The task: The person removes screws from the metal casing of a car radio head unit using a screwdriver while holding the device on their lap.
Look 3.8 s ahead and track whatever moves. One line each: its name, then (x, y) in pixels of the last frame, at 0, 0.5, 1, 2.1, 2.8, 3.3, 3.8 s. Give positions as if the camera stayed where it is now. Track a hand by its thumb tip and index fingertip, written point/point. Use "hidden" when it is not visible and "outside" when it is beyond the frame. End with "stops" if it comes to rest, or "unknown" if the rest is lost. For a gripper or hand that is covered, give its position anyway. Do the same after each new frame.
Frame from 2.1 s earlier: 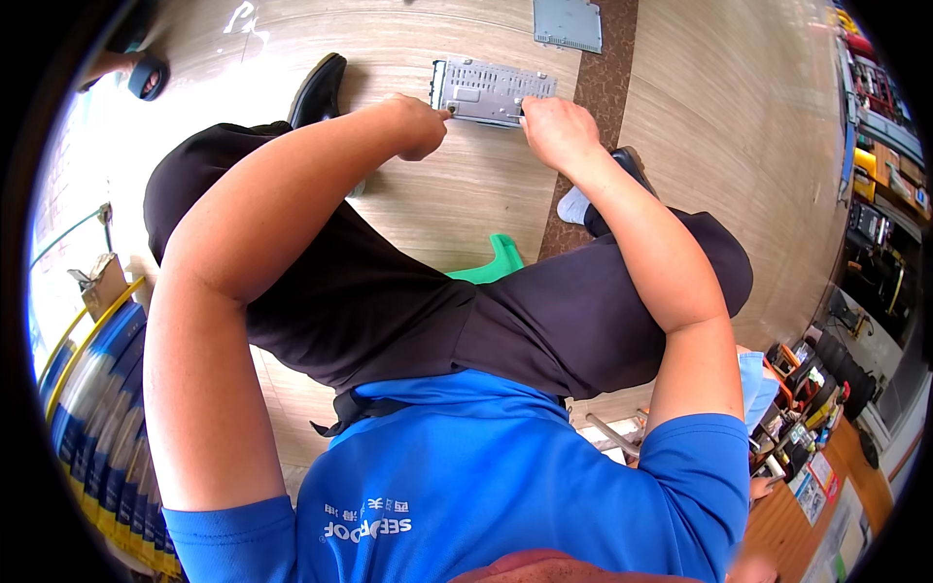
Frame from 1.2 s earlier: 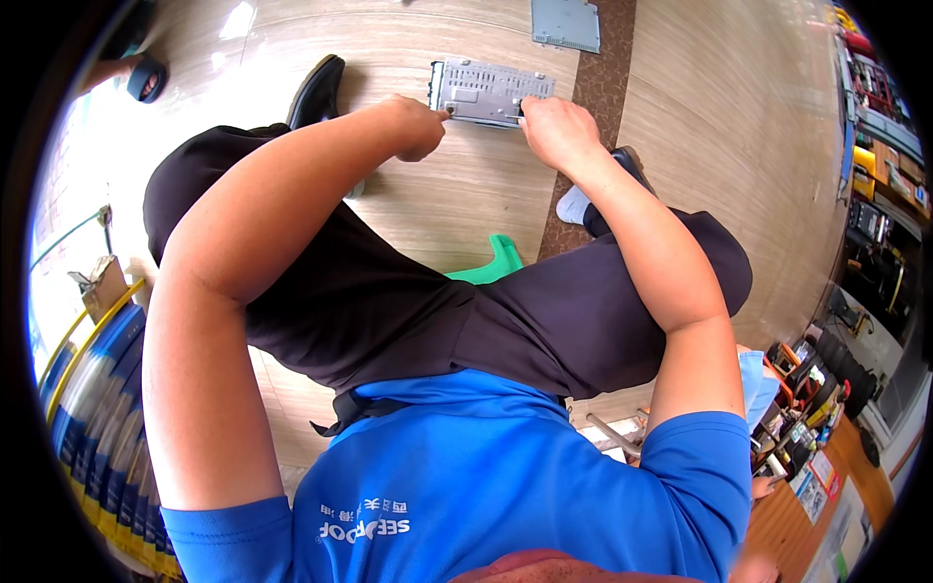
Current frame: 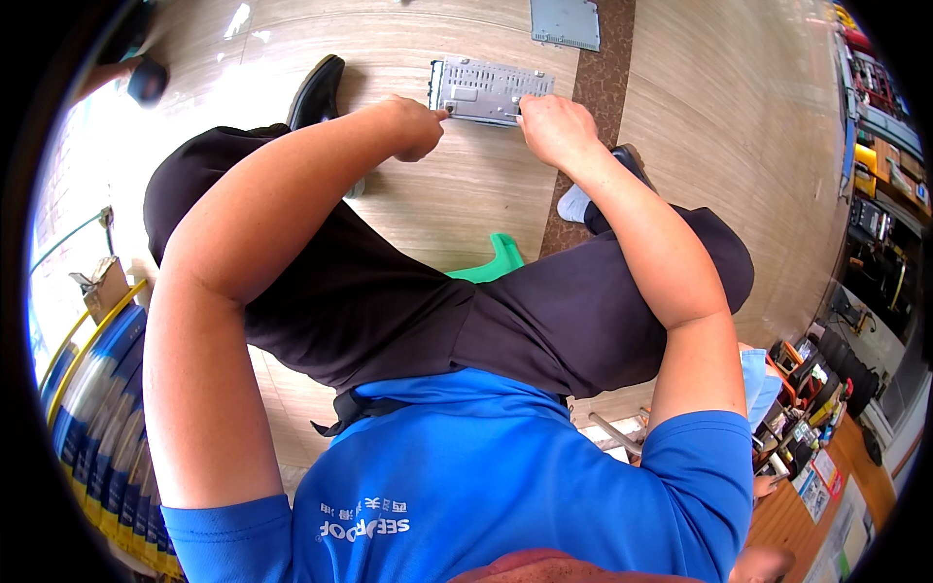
small screwdriver with thin metal shaft: hidden hidden (370, 240) (290, 438) (386, 76) (596, 50) (562, 40)
left hand: (414, 154)/(428, 136) (411, 159)/(424, 138) (430, 164)/(419, 157) (422, 169)/(416, 152) (445, 135)/(448, 114) (477, 23)/outside (484, 20)/outside

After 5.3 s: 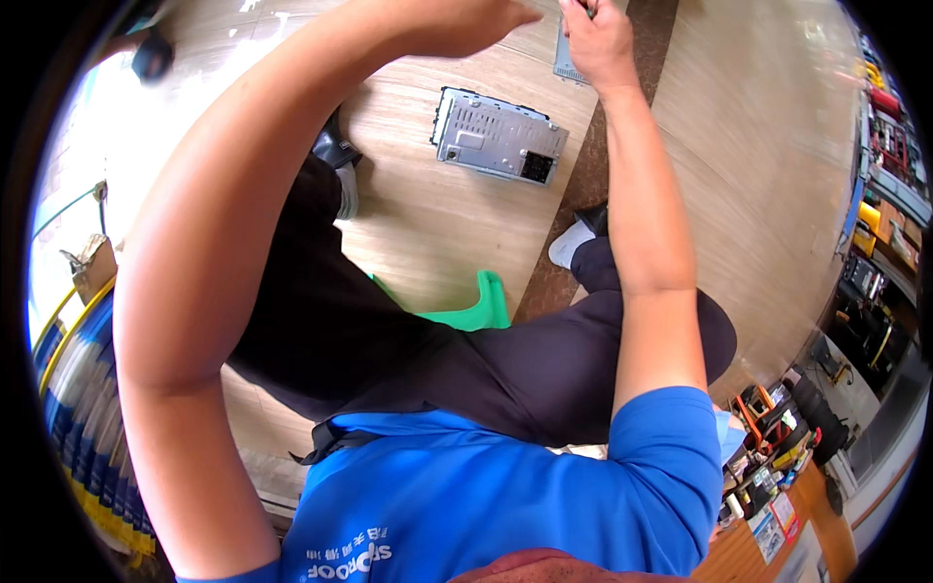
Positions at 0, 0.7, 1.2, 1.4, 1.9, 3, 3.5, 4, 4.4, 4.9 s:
small screwdriver with thin metal shaft: (589, 9) (606, 57) (624, 129) (604, 155) (537, 138) (502, 150) (501, 149) (502, 144) (510, 146) (539, 137)
left hand: (523, 22)/(501, 9) (602, 128)/(556, 126) (588, 76)/(577, 109) (572, 107)/(559, 139) (569, 52)/(546, 55) (579, 72)/(559, 61) (569, 82)/(551, 68) (559, 94)/(540, 79) (556, 100)/(537, 84) (508, 107)/(491, 90)
right hand: (571, 9)/(570, 10) (600, 140)/(605, 134) (612, 117)/(623, 114) (598, 145)/(606, 134) (529, 146)/(534, 142) (507, 160)/(512, 156) (505, 158)/(513, 155) (504, 155)/(515, 154) (505, 154)/(522, 159) (543, 157)/(546, 143)

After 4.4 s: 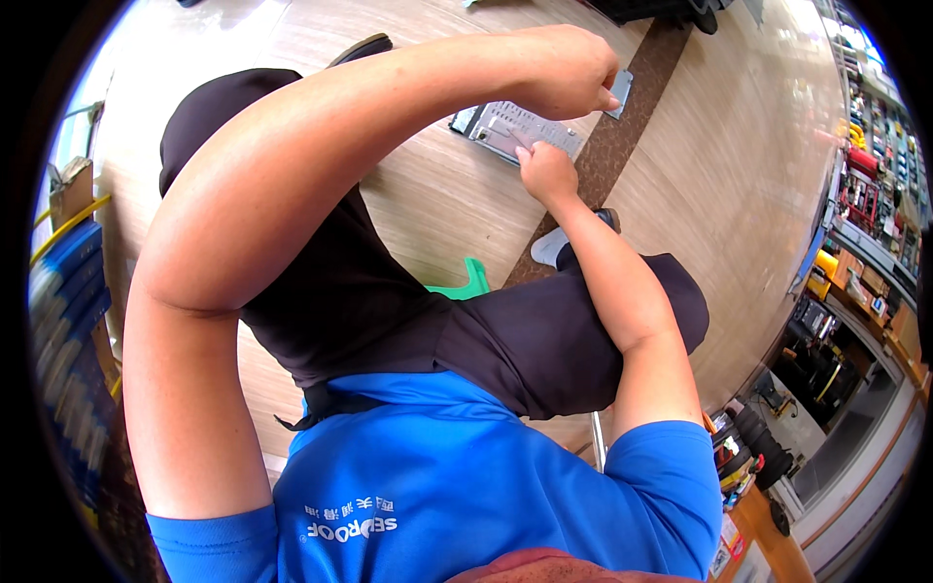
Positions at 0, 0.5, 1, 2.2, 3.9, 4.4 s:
small screwdriver with thin metal shaft: (523, 144) (554, 140) (545, 166) (544, 152) (528, 153) (527, 153)
left hand: (613, 106)/(593, 92) (567, 103)/(550, 87) (420, 162)/(416, 143) (426, 159)/(437, 156) (424, 166)/(438, 162) (421, 167)/(437, 161)
right hand: (519, 150)/(531, 159) (556, 157)/(559, 147) (554, 180)/(554, 174) (539, 167)/(543, 163) (535, 166)/(536, 155) (534, 167)/(534, 152)

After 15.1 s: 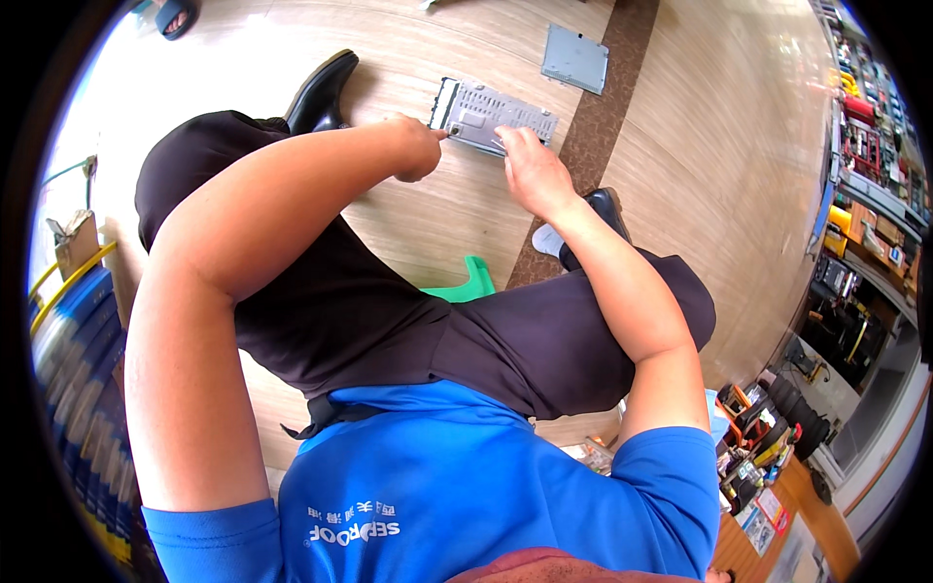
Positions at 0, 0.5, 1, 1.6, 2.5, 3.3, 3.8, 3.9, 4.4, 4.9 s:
small screwdriver with thin metal shaft: (500, 143) (501, 141) (502, 142) (503, 141) (525, 136) (588, 120) (583, 70) (579, 67) (564, 58) (578, 10)
left hand: (409, 176)/(423, 158) (408, 173)/(424, 156) (409, 174)/(426, 156) (408, 174)/(421, 157) (424, 170)/(440, 149) (535, 50)/(537, 19) (492, 29)/outside (485, 43)/(507, 16) (472, 52)/(499, 23) (479, 11)/outside
right hand: (504, 159)/(501, 132) (506, 159)/(503, 126) (507, 155)/(503, 128) (505, 155)/(502, 129) (523, 156)/(525, 155) (581, 126)/(582, 124) (575, 84)/(578, 84) (572, 77)/(575, 78) (563, 66)/(566, 65) (554, 17)/(553, 20)

